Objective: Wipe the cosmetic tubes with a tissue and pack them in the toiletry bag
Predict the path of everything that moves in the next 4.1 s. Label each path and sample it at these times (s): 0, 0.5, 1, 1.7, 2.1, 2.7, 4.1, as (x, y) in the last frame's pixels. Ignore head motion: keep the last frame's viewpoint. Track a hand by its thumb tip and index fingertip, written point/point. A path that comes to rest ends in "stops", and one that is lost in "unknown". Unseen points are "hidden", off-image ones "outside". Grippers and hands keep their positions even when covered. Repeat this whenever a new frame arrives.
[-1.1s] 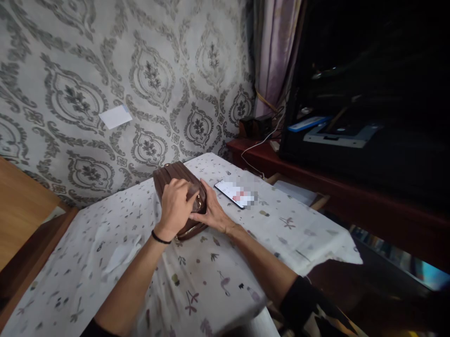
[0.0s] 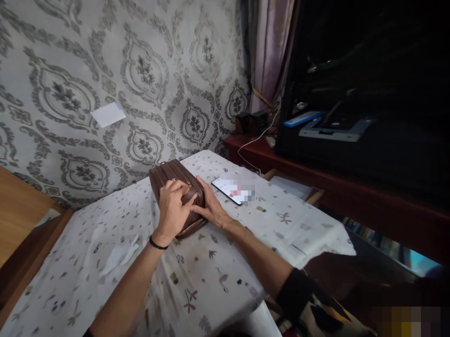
left hand: (193, 192)/(192, 197) (190, 189)/(189, 196) (191, 190)/(189, 197) (195, 202)/(196, 209) (193, 205)/(197, 213) (176, 198)/(178, 192) (168, 202)/(166, 211)
right hand: (188, 208)/(195, 176) (186, 216)/(194, 176) (185, 217)/(194, 176) (185, 214)/(195, 177) (185, 214)/(195, 176) (185, 216)/(195, 177) (178, 211)/(193, 179)

